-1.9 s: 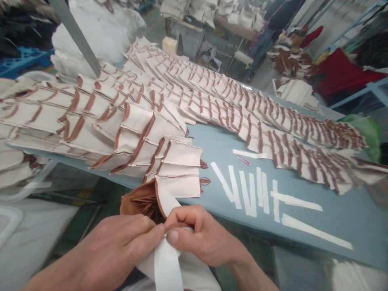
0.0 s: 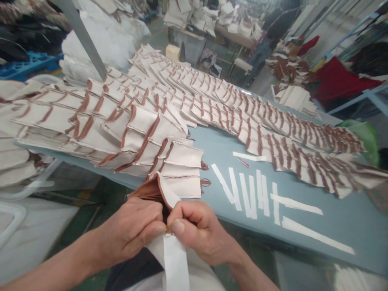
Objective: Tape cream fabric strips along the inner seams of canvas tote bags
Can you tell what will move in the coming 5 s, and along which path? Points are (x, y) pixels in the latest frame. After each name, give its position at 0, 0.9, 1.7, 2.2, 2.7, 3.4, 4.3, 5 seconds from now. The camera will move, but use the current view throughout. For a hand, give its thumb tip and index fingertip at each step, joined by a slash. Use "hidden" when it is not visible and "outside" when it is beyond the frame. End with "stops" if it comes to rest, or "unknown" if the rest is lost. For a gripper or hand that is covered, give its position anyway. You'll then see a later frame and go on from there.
cream canvas tote bag with brown lining: (169, 238) (181, 231) (182, 233) (184, 221) (185, 224) (185, 223) (181, 222) (181, 216)
left hand: (162, 224)/(152, 240) (172, 208)/(162, 232) (181, 226)/(155, 241) (173, 213)/(160, 229) (180, 218)/(163, 224) (173, 216)/(161, 232) (180, 204)/(151, 214) (174, 216)/(151, 211)
right hand: (168, 229)/(176, 239) (187, 223)/(186, 228) (179, 235)/(179, 231) (181, 200)/(190, 219) (185, 186)/(184, 213) (186, 194)/(185, 219) (176, 201)/(184, 217) (189, 198)/(189, 217)

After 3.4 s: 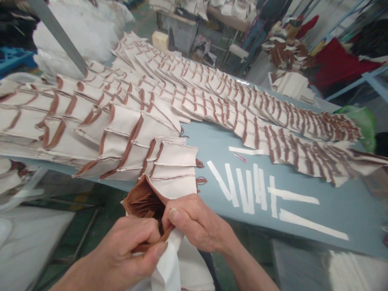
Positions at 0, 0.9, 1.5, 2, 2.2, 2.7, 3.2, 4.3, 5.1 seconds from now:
cream canvas tote bag with brown lining: (170, 242) (162, 245) (162, 239) (159, 229) (161, 234) (148, 238) (74, 240) (227, 233) (195, 273)
left hand: (158, 232)/(143, 254) (159, 227)/(131, 234) (148, 247)/(131, 230) unknown
right hand: (167, 213)/(171, 236) (154, 222)/(168, 235) (169, 219)/(173, 235) (177, 271)/(185, 279) (190, 279)/(190, 289) (163, 232)/(160, 248) (65, 253)/(117, 261) (254, 193)/(252, 200) (203, 219)/(209, 246)

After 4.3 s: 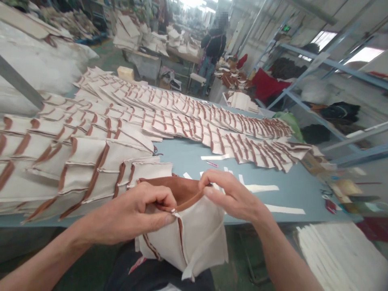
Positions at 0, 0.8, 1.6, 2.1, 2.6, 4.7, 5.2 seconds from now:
cream canvas tote bag with brown lining: (183, 229) (151, 264) (131, 276) (135, 278) (139, 285) (128, 272) (131, 271)
left hand: (169, 214)/(164, 222) (135, 234)/(135, 252) (129, 249)/(119, 274) (136, 249)/(130, 271) (137, 252)/(125, 282) (122, 238)/(114, 261) unknown
right hand: (201, 191)/(202, 198) (155, 219)/(161, 238) (135, 253)/(130, 255) (138, 262)/(134, 267) (149, 252)/(148, 268) (128, 247)/(136, 246) (132, 234)/(141, 235)

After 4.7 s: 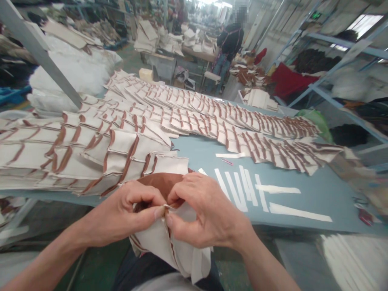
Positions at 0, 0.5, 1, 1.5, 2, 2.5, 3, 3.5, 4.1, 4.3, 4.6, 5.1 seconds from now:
cream canvas tote bag with brown lining: (170, 233) (171, 233) (176, 230) (181, 230) (183, 232) (185, 240) (190, 262) (191, 255) (208, 246) (204, 244) (195, 235) (180, 213)
right hand: (169, 213)/(175, 214) (167, 207)/(177, 207) (175, 210)/(179, 210) (177, 210)/(179, 211) (183, 210)/(182, 216) (186, 219)/(187, 226) (183, 253)/(194, 234) (188, 231)/(196, 223) (197, 245)/(216, 229) (192, 236)/(219, 228) (183, 208)/(211, 222) (205, 191)/(214, 207)

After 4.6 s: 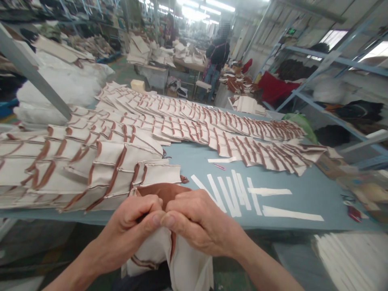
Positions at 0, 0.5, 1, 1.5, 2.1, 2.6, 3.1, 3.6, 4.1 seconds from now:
cream canvas tote bag with brown lining: (170, 247) (158, 225) (155, 220) (156, 223) (152, 210) (145, 206) (160, 203) (172, 225) (162, 236)
left hand: (164, 212)/(143, 233) (142, 178)/(144, 208) (153, 197)/(154, 200) (158, 195)/(151, 206) (155, 182)/(145, 196) (157, 177)/(146, 195) (158, 169)/(154, 189) (167, 187)/(164, 203) (164, 196)/(157, 206)
right hand: (158, 219)/(187, 232) (181, 201)/(194, 216) (181, 176)/(187, 188) (181, 180)/(184, 191) (166, 173)/(174, 185) (160, 181)/(161, 175) (162, 179)/(159, 178) (164, 207)/(172, 212) (153, 213)/(159, 223)

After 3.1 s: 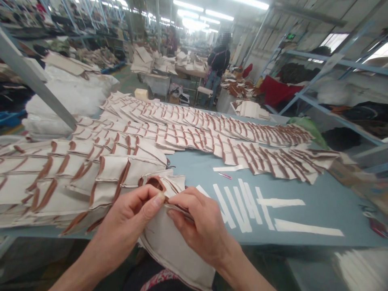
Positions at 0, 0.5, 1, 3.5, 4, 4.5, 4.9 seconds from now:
cream canvas tote bag with brown lining: (170, 238) (182, 262) (172, 279) (162, 262) (165, 266) (161, 274) (156, 282)
left hand: (166, 196)/(161, 216) (175, 213)/(172, 231) (172, 225)/(165, 235) unknown
right hand: (171, 209)/(168, 207) (173, 240)/(181, 242) (162, 250)/(167, 259) (172, 228)/(173, 236) (170, 238)/(180, 239) (165, 246)/(178, 247) (174, 251)/(177, 263)

